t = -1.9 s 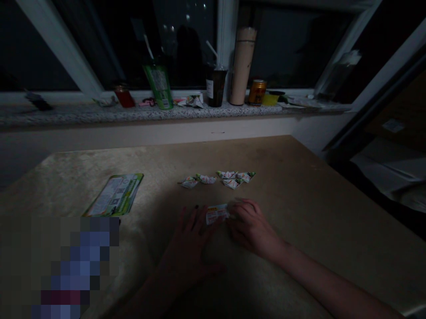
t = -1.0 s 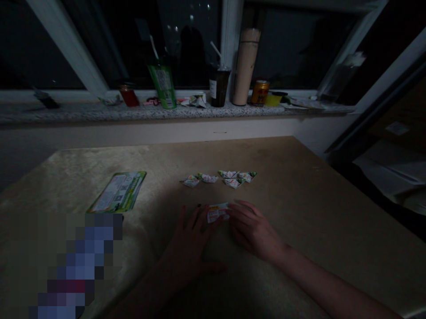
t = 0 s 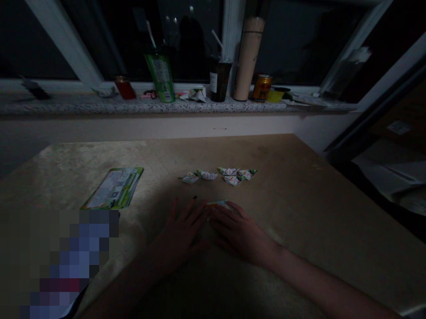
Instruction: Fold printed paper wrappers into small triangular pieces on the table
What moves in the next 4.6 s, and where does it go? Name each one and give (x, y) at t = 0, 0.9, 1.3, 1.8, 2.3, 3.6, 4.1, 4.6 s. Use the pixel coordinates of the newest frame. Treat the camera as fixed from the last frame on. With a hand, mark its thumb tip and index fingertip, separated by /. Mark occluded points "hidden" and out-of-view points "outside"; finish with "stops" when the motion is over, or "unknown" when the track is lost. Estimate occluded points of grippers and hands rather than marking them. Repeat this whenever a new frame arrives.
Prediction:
right hand: (215, 242)/(208, 223) (211, 240)/(206, 223) (212, 239)/(206, 224) (217, 230)/(212, 225) (224, 226)/(219, 223) (227, 218)/(228, 221) (227, 216)/(217, 205) (225, 216)/(218, 211)

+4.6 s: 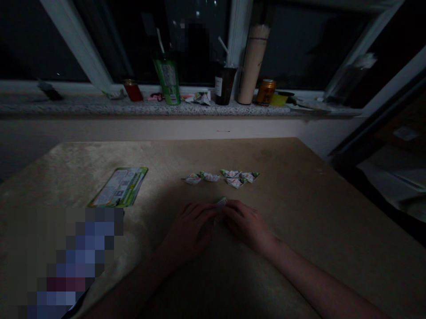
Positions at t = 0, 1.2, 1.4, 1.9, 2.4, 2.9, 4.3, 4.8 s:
left hand: (208, 224)/(220, 214) (203, 217)/(212, 210) (203, 217)/(211, 210) (212, 241)/(222, 217) (220, 260)/(218, 217) (220, 259)/(221, 216) (215, 257)/(218, 212) (214, 259)/(222, 219)
right hand: (227, 218)/(220, 212) (233, 220)/(224, 215) (234, 223)/(225, 217) (233, 225)/(226, 220) (229, 223)/(226, 221) (225, 214)/(229, 212) (221, 204)/(225, 205) (220, 205)/(226, 206)

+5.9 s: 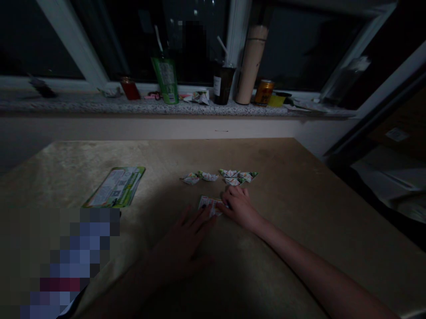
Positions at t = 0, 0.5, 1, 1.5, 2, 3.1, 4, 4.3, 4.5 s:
right hand: (218, 204)/(225, 206) (218, 204)/(225, 206) (218, 204)/(225, 206) (218, 204)/(225, 206) (218, 204)/(225, 205) (219, 212)/(227, 206) (225, 212)/(227, 204) (227, 210)/(227, 204) (229, 209)/(227, 204)

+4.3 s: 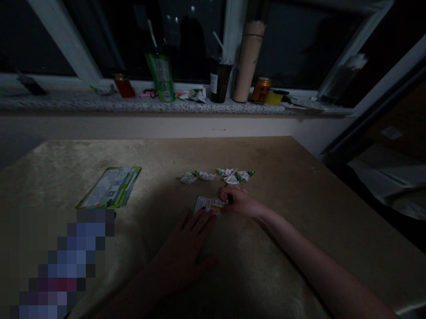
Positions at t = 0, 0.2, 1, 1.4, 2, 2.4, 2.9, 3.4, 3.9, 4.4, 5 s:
left hand: (217, 258)/(218, 219) (216, 258)/(219, 220) (214, 257)/(218, 219) (208, 255)/(215, 221) (208, 256)/(215, 224) (210, 241)/(214, 220) (206, 232)/(211, 217) (205, 230)/(210, 217) (203, 219)/(207, 219) (198, 220)/(204, 216) (198, 216)/(201, 212)
right hand: (225, 210)/(224, 203) (227, 208)/(224, 203) (232, 207)/(229, 202) (232, 207)/(229, 203) (231, 206)/(225, 206) (230, 209)/(221, 208) (221, 212)/(216, 207) (217, 215)/(211, 213) (214, 221)/(211, 221) (216, 217)/(214, 215) (218, 209)/(221, 208)

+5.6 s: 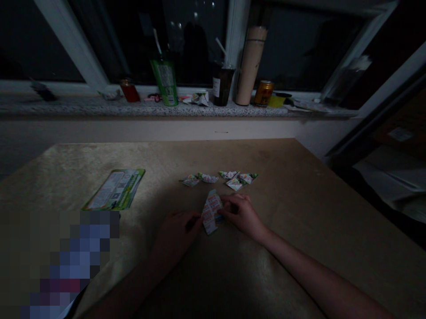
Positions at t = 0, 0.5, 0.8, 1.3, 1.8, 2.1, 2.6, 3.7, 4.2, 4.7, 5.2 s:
left hand: (201, 219)/(202, 220) (200, 220)/(200, 220) (202, 227)/(213, 216) (202, 229)/(211, 224) (205, 231)/(211, 223) (201, 226)/(207, 221) (205, 229)/(208, 217) (211, 255)/(219, 218) (210, 255)/(220, 221) (213, 259)/(223, 221) (212, 259)/(221, 220)
right hand: (218, 210)/(218, 202) (219, 212)/(213, 207) (220, 214)/(213, 207) (215, 241)/(211, 222) (214, 232)/(213, 225) (214, 234)/(213, 225) (215, 218)/(220, 219) (221, 207)/(225, 209) (221, 206)/(224, 207) stops

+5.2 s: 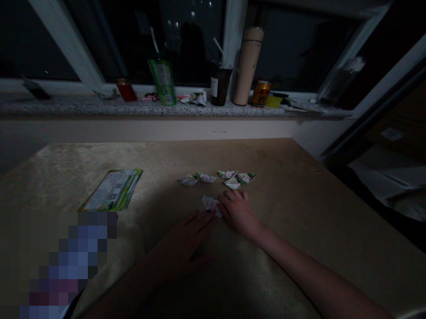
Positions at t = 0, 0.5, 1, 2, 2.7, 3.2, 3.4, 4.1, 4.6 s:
left hand: (211, 258)/(220, 220) (213, 260)/(221, 220) (215, 262)/(221, 220) (221, 261)/(223, 220) stops
right hand: (220, 205)/(221, 205) (219, 205)/(221, 204) (224, 215)/(226, 206) (228, 212)/(227, 206) (231, 211)/(230, 204) (234, 210)/(234, 203) (234, 210)/(234, 203) (235, 209)/(232, 204) (232, 211)/(226, 203)

